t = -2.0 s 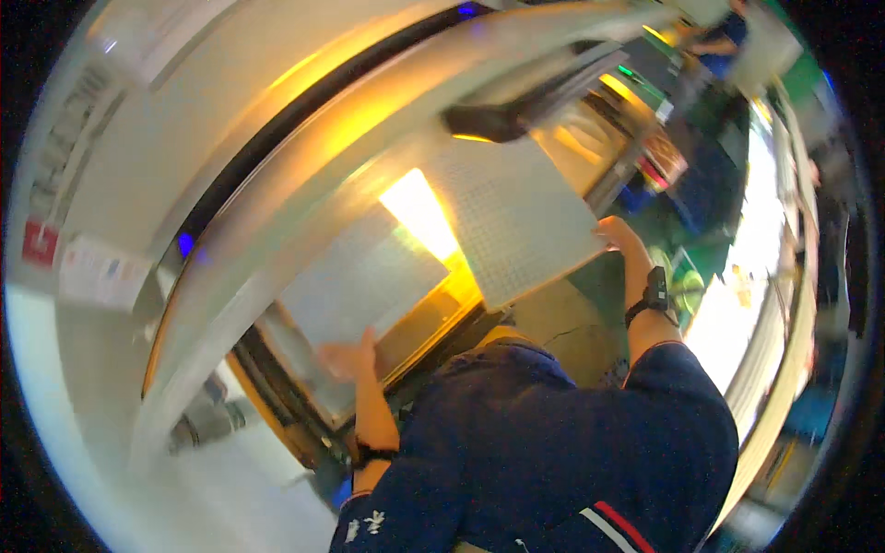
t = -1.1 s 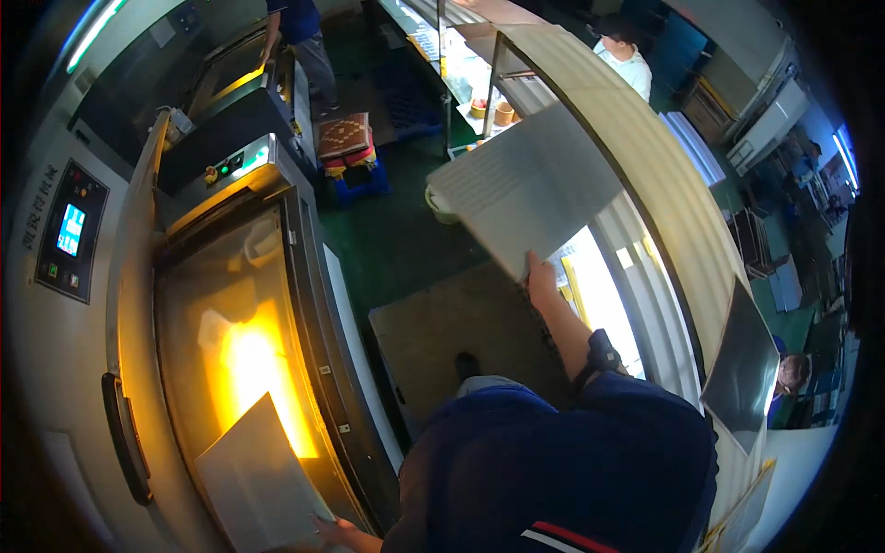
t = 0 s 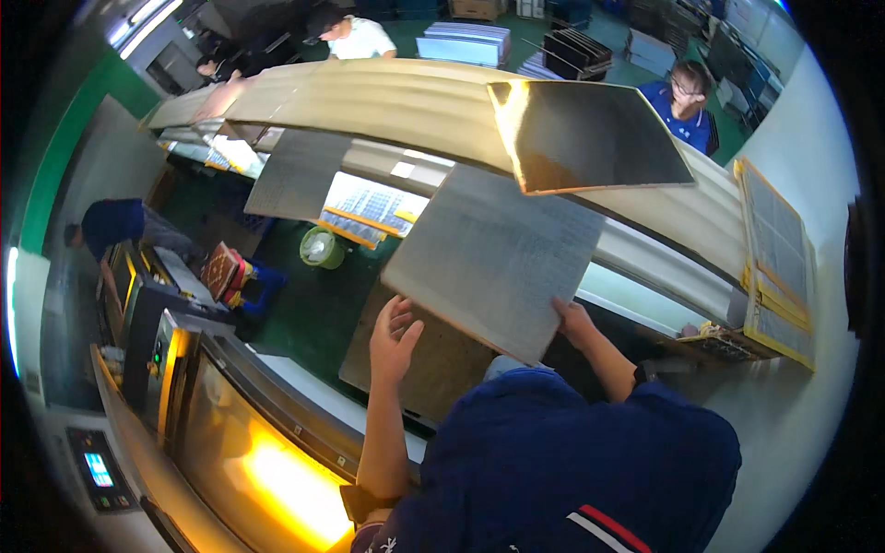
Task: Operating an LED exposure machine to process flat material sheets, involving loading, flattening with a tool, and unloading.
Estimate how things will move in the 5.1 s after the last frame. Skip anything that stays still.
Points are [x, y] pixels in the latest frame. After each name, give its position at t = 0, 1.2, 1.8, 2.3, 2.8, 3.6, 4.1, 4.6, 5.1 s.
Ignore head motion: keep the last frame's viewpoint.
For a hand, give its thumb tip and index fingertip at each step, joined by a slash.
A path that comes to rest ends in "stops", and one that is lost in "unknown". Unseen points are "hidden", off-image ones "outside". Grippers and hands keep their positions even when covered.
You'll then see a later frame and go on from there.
grey patterned sheet: [494, 260] [509, 205] hidden hidden hidden hidden hidden hidden hidden
dark glossy sheet: [588, 135] [300, 516] [358, 545] outside outside stops
framed clear lid with black handle: [145, 463] [145, 463] [145, 463] outside [321, 497] [273, 485] stops
left hand: [417, 324]/[397, 299] [365, 500]/[369, 506] [388, 514]/[381, 522] [406, 538]/[398, 549] [356, 470]/[350, 456] [403, 510]/[393, 526] [386, 501]/[385, 518] [378, 488]/[395, 524] [388, 486]/[405, 528]
right hand: [552, 294]/[544, 298] [454, 351]/[454, 354] [293, 468]/[282, 465] [197, 514]/[187, 520] [363, 414]/[350, 406] unknown

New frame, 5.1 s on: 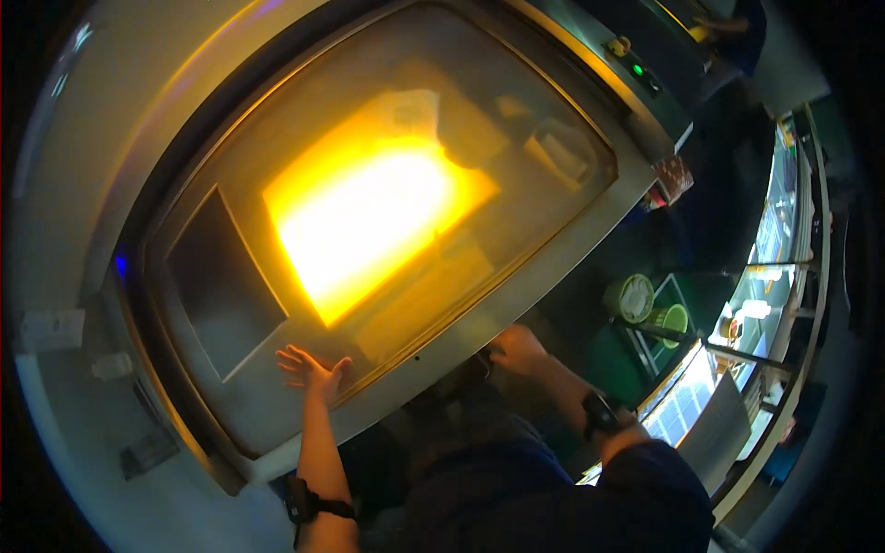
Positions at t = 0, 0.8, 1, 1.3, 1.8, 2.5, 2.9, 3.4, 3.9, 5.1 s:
yellow and teal squeegee: hidden [480, 331] [501, 356] [452, 432] [348, 387] [202, 212] [306, 373] [347, 380] [221, 196] [438, 288]
right hand: [494, 349]/[486, 336] [520, 333]/[506, 317] [557, 362]/[541, 349] [519, 387]/[499, 382] [390, 366]/[365, 357] [234, 183]/[218, 180] [343, 337]/[328, 324] [392, 356]/[360, 342] [272, 159]/[245, 161] [626, 108]/[640, 86]

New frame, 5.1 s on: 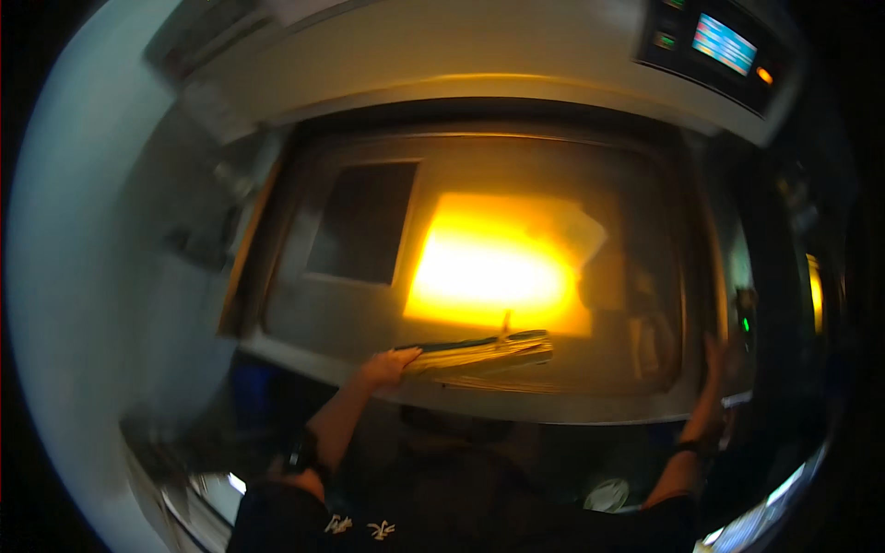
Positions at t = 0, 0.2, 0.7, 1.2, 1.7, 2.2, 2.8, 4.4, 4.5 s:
yellow and teal squeegee: [473, 355] [472, 349] [467, 354] [353, 308] [401, 176] [381, 302] [418, 337] hidden hidden
framed clear lid with black handle: hidden hidden hidden hidden hidden hidden [450, 130] [487, 237] [476, 229]
left hand: [398, 373]/[416, 348] [415, 380]/[418, 347] [418, 380]/[422, 348] [297, 309]/[316, 291] [349, 195]/[361, 175] [314, 312]/[336, 291] [362, 342]/[383, 329] [227, 416]/[263, 406] [208, 417]/[247, 400]
right hand: [698, 327]/[721, 316] [704, 322]/[734, 315] [691, 321]/[708, 308] [468, 387]/[489, 369] [475, 395]/[486, 381] [468, 377]/[490, 366] [444, 461]/[458, 456] [551, 307]/[570, 289] [557, 303]/[578, 287]

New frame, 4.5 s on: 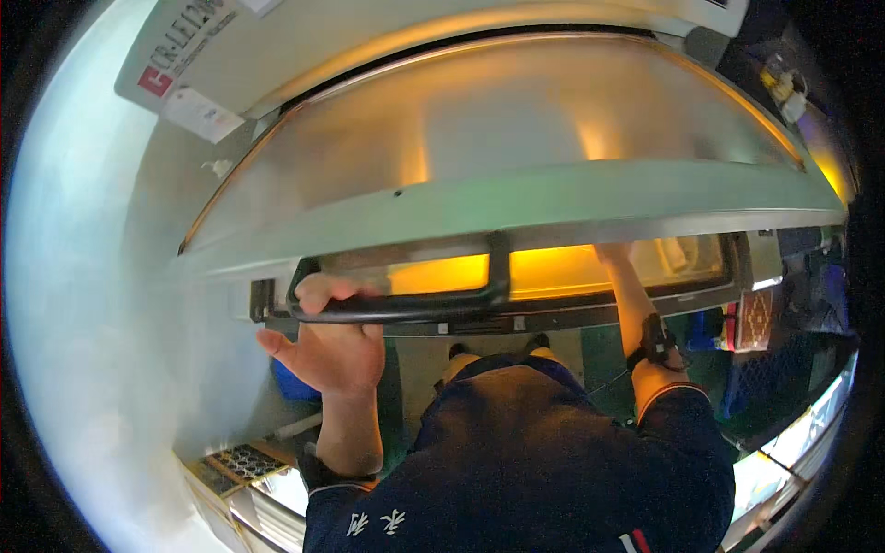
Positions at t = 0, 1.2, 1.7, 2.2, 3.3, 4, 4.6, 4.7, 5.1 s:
grey speckled sheet: hidden [501, 218] [570, 475] outside outside outside outside hidden hidden
dark glossy sheet: hidden [369, 196] [386, 146] [599, 398] outside outside outside outside hidden
printed sheet with a blank band: hidden hidden outside outside outside outside outside [594, 526] [441, 230]
printed sheet with three columns: hidden hidden outside outside outside outside outside outside [491, 360]
framed clear lid with black handle: [498, 138] outside stops
left hand: [259, 334]/[298, 304] [317, 225]/[312, 229] [345, 211]/[344, 197] [480, 325]/[509, 316] outside outside [539, 521]/[560, 519] [534, 465]/[560, 464] [353, 279]/[368, 262]
right hand: [591, 214]/[609, 195] [595, 316]/[600, 324] [503, 486]/[503, 473] [558, 531]/[565, 516] [336, 538]/[350, 534] outside [385, 549]/[402, 550] [401, 540]/[422, 540] [479, 458]/[498, 444]

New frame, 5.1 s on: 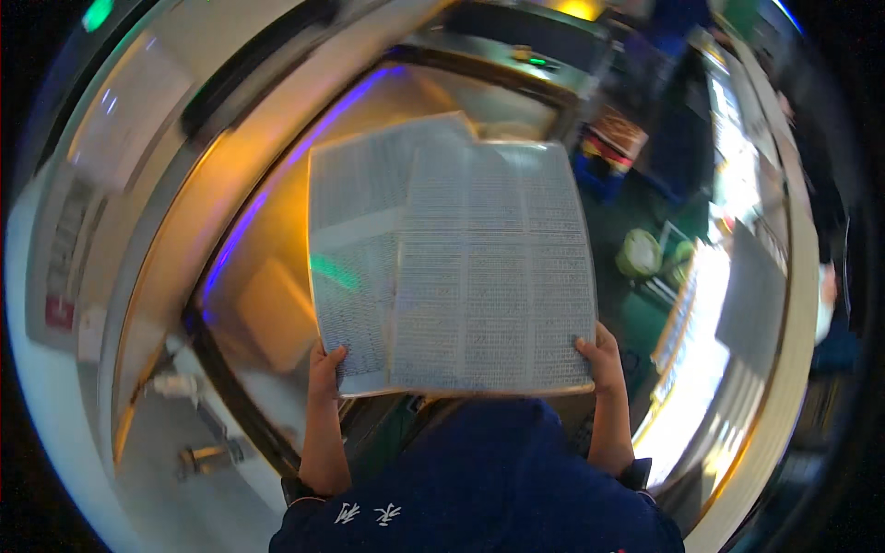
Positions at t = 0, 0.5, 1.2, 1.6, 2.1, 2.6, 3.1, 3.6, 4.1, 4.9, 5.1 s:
printed sheet with a blank band: [373, 249] [309, 323] [308, 310] [292, 293] stops
printed sheet with three columns: [494, 270] [400, 201] [365, 184] stops
yellow and teal squeegee: hidden hidden hidden hidden hidden hidden hidden [515, 329] [389, 357] [228, 253] [255, 281]
framed clear lid with black handle: [207, 207] [207, 207] [207, 207] [325, 252] [391, 259] stops
left hand: [346, 353]/[344, 332] [287, 386]/[277, 380] [323, 367]/[299, 364] [412, 361]/[409, 336] [365, 304]/[340, 299] [356, 316]/[329, 308] [351, 320]/[324, 313] [356, 304]/[329, 298] [372, 414]/[353, 385] [217, 295]/[214, 275] [237, 320]/[230, 293]
right hand: [575, 346]/[572, 328] [476, 190]/[476, 170] [359, 76]/[372, 15] [475, 225]/[473, 214] [510, 320]/[516, 303] [514, 340]/[511, 340] [481, 319]/[478, 318] [570, 287]/[552, 289] [434, 315]/[406, 313] [255, 213]/[237, 218] [284, 243]/[259, 245]

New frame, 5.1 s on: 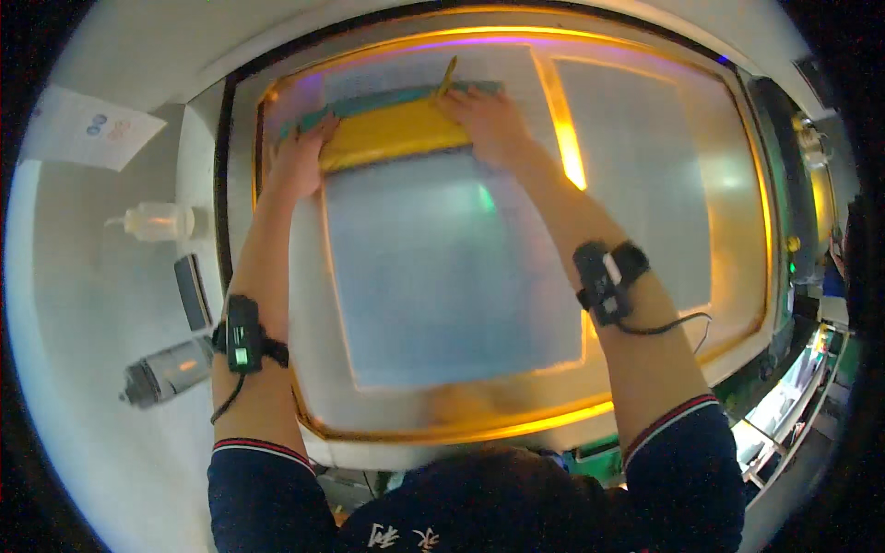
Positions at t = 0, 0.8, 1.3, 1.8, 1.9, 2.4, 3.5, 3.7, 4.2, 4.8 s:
yellow and teal squeegee: [391, 129] [497, 97] [490, 63] [615, 378] [635, 350] [631, 54] [579, 66] [603, 170] [627, 336] [637, 350]
left hand: [316, 152]/[335, 108] [415, 119]/[440, 83] [405, 82]/[429, 49] [541, 423]/[569, 372] [566, 382]/[591, 332] [583, 58]/[598, 35] [514, 78]/[531, 48] [538, 190]/[541, 152] [568, 406]/[589, 358] [579, 400]/[603, 352]
right hand: [483, 123]/[443, 88] [569, 120]/[550, 77] [563, 76]/[538, 44] [665, 374]/[657, 352] [681, 343]/[672, 320] [683, 81]/[665, 54] [642, 90]/[620, 57] [662, 190]/[650, 161] [750, 271]/[769, 254] [708, 325]/[718, 299]

